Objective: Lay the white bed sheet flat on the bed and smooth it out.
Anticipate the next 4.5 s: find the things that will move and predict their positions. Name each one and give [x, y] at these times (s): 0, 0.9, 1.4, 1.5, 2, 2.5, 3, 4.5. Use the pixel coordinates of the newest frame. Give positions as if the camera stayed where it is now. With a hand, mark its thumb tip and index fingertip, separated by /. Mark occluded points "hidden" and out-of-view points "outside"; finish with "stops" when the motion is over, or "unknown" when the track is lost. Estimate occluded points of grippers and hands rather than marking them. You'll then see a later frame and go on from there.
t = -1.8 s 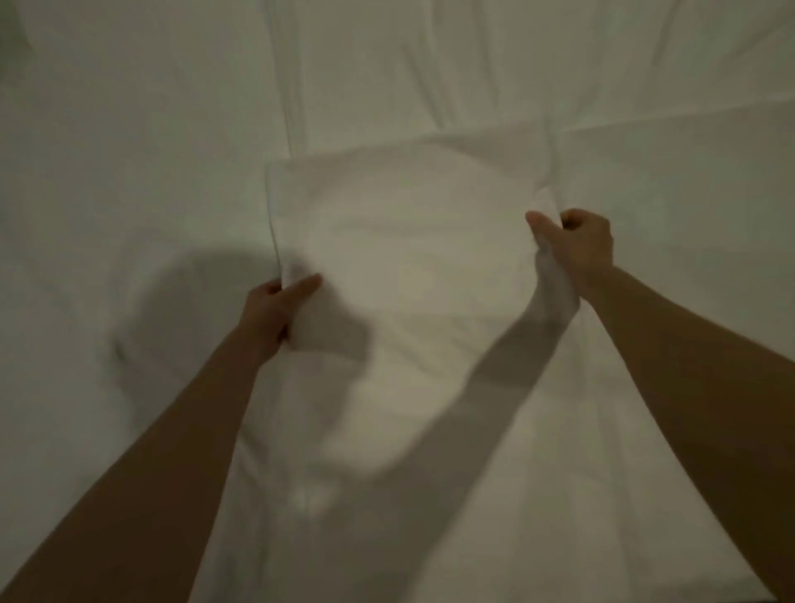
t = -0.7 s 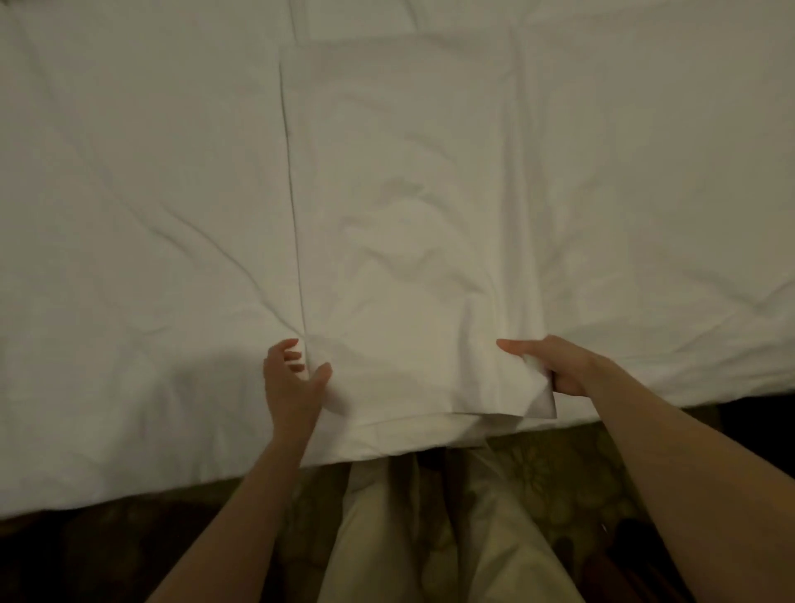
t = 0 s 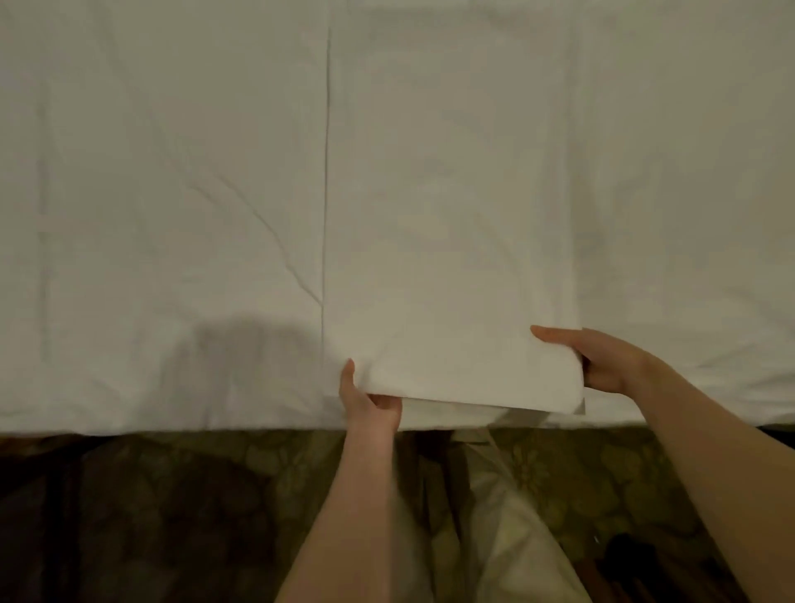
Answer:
white bed sheet: [534, 205] [524, 203] [526, 205] [526, 206] [518, 204] [487, 211] [463, 221] [549, 258]
left hand: [362, 351]/[378, 354] [349, 350]/[369, 341] [335, 380]/[346, 376] [321, 382]/[327, 387] [365, 225]/[350, 238] [295, 225]/[289, 228] [252, 332]/[242, 337] [624, 395]/[618, 395]
right hand: [528, 334]/[518, 341] [554, 333]/[529, 330] [526, 333]/[542, 336] [527, 330]/[552, 328] [393, 273]/[419, 235] [280, 251]/[301, 210] [344, 319]/[332, 274] [703, 406]/[697, 413]

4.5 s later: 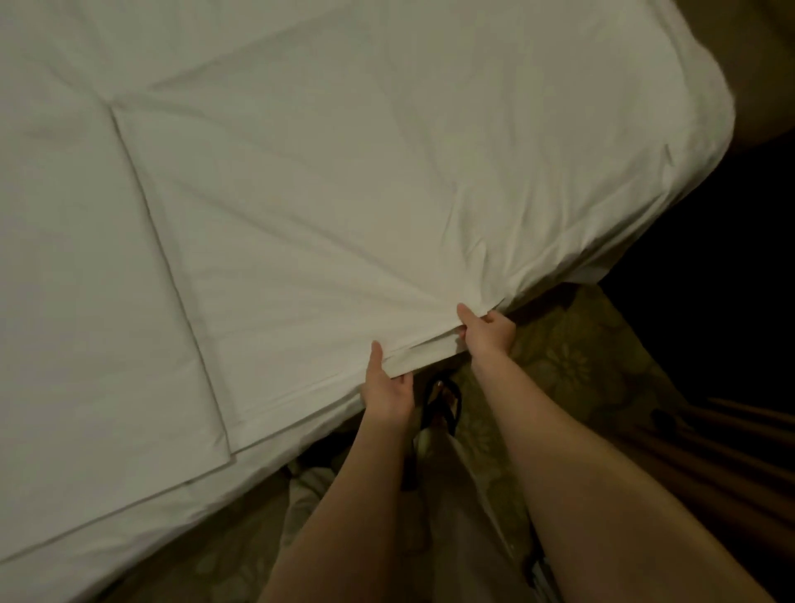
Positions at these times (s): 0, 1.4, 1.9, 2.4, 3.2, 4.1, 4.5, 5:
white bed sheet: [236, 267] [161, 272] [105, 273] [192, 216] [318, 198] [312, 200] [314, 202] [319, 204]
left hand: [386, 340]/[395, 341] outside outside [240, 209]/[206, 190] [250, 253]/[208, 245] [262, 326]/[251, 329] [218, 202]/[208, 221] [250, 250]/[242, 265]
right hand: [458, 308]/[459, 317] [51, 364]/[96, 345] outside [185, 89]/[194, 87] [387, 173]/[423, 186] [436, 266]/[460, 258] [388, 127]/[396, 132] [381, 130]/[410, 127]

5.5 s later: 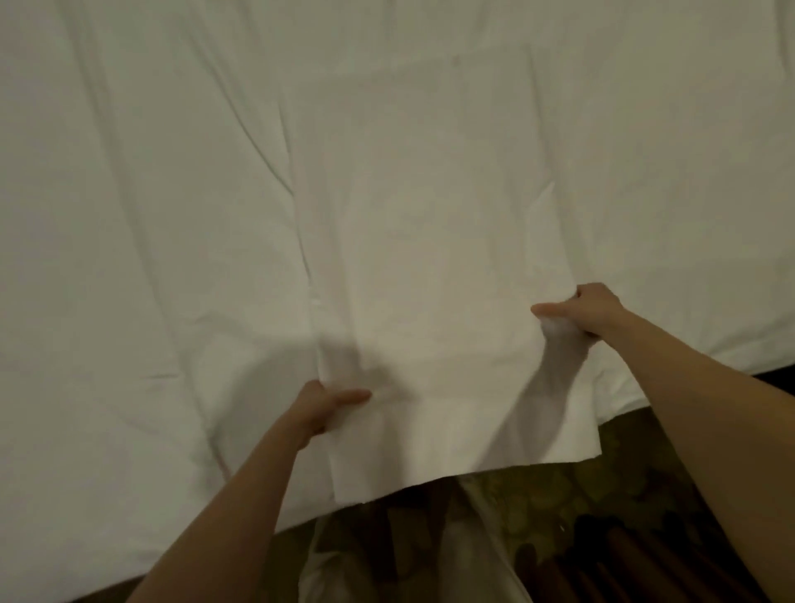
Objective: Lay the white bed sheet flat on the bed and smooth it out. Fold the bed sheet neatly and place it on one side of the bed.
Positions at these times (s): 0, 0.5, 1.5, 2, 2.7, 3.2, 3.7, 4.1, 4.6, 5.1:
white bed sheet: [435, 267] [430, 281] [455, 245] [434, 148] [414, 148] [419, 157] [427, 158] [420, 177] [428, 167] [323, 98]
left hand: [370, 396]/[360, 392] [369, 424]/[357, 409] [382, 231]/[391, 225] [282, 104]/[307, 88] [296, 109]/[292, 121] [324, 182]/[315, 227] [391, 167]/[394, 139] [304, 119]/[287, 89] [345, 181]/[341, 200] [170, 95]/[152, 145]
right hand: [530, 305]/[560, 308] [378, 402]/[377, 351] [495, 319]/[506, 274] [504, 47]/[511, 30] [524, 73]/[527, 96] [532, 132]/[535, 167] [396, 151]/[389, 109] [463, 98]/[470, 62] [498, 130]/[530, 155] outside

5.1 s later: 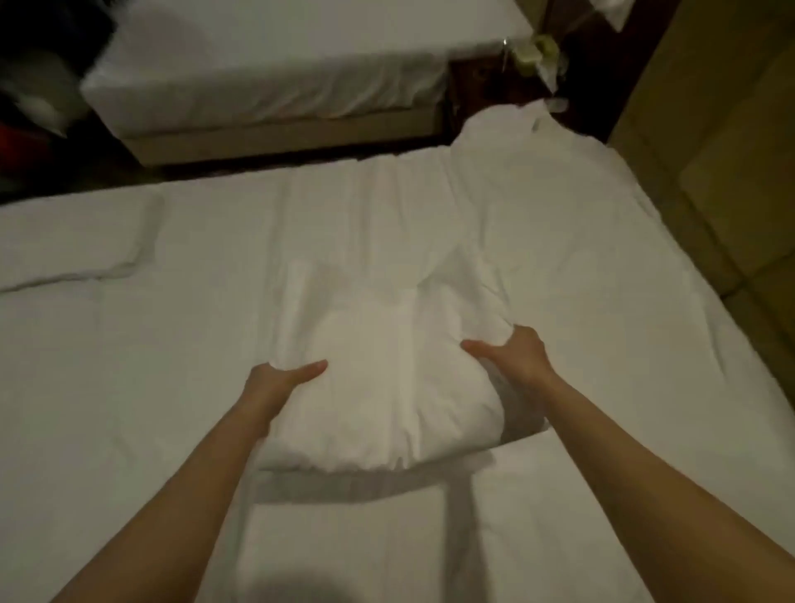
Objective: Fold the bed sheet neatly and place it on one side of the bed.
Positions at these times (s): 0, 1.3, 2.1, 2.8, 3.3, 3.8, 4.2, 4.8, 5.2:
white bed sheet: [400, 370] hidden hidden hidden outside outside outside outside outside

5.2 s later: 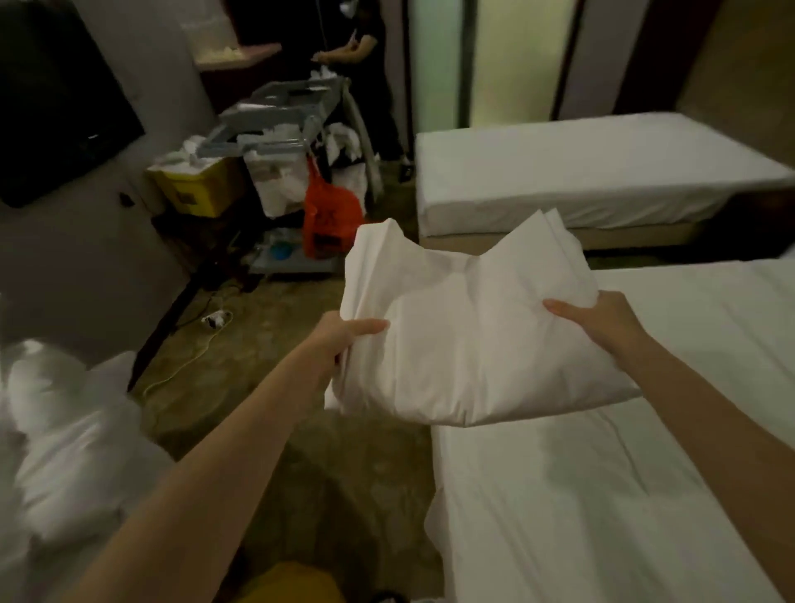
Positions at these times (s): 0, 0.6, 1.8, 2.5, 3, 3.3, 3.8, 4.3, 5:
white bed sheet: [472, 329] [498, 320] [476, 251] [538, 238] [544, 272] [548, 268] [553, 281] [557, 284] [549, 294]
folded white linen: hidden hidden [545, 281] [545, 281] [545, 281] [545, 281] [545, 281] [545, 281] [543, 300]
left hand: [393, 320]/[367, 320] [446, 291]/[435, 297] [453, 253]/[451, 258] [501, 260]/[499, 266] [513, 305]/[508, 319] [514, 308]/[511, 317] [510, 328]/[505, 333] [533, 313]/[547, 309] [525, 296]/[517, 286]
right hand: [543, 296]/[563, 296] [590, 333]/[616, 347] [524, 291]/[540, 310] [581, 260]/[593, 271] [586, 296]/[603, 309] [591, 290]/[605, 306] [599, 310]/[618, 325] [539, 312]/[552, 306] [560, 338]/[563, 350]

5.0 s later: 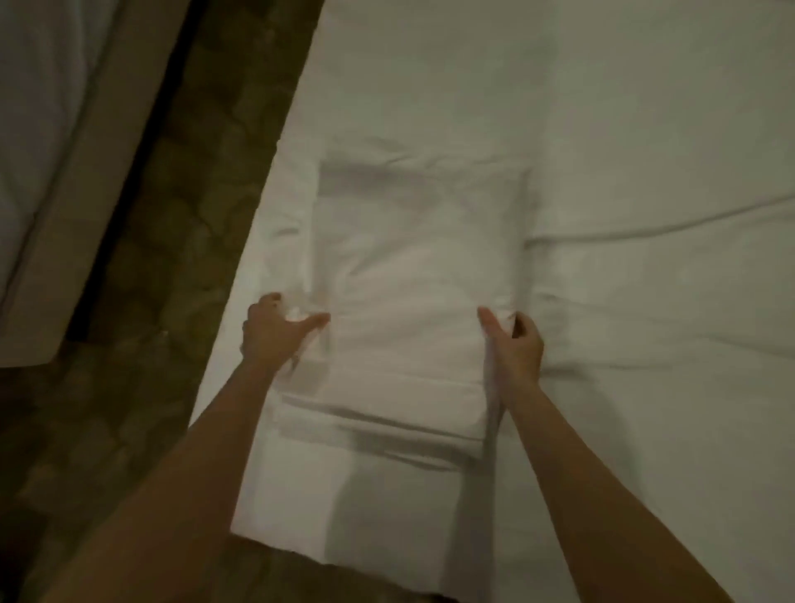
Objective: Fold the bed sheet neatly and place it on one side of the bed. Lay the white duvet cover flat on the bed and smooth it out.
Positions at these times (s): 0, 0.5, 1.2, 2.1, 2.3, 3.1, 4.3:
white bed sheet: [410, 305] [398, 294] [647, 386] outside outside outside hidden
folded white linen: [397, 311] [393, 299] [580, 374] outside outside outside hidden
left hand: [327, 308]/[277, 293] [347, 318]/[315, 298] [513, 396]/[472, 339] [781, 526]/[751, 513] [697, 592]/[668, 565] [304, 537]/[300, 490] [167, 480]/[179, 489]
right hand: [486, 310]/[502, 311] [454, 318]/[470, 305] [634, 391]/[650, 370] outside outside [420, 584]/[456, 530] [153, 481]/[175, 439]

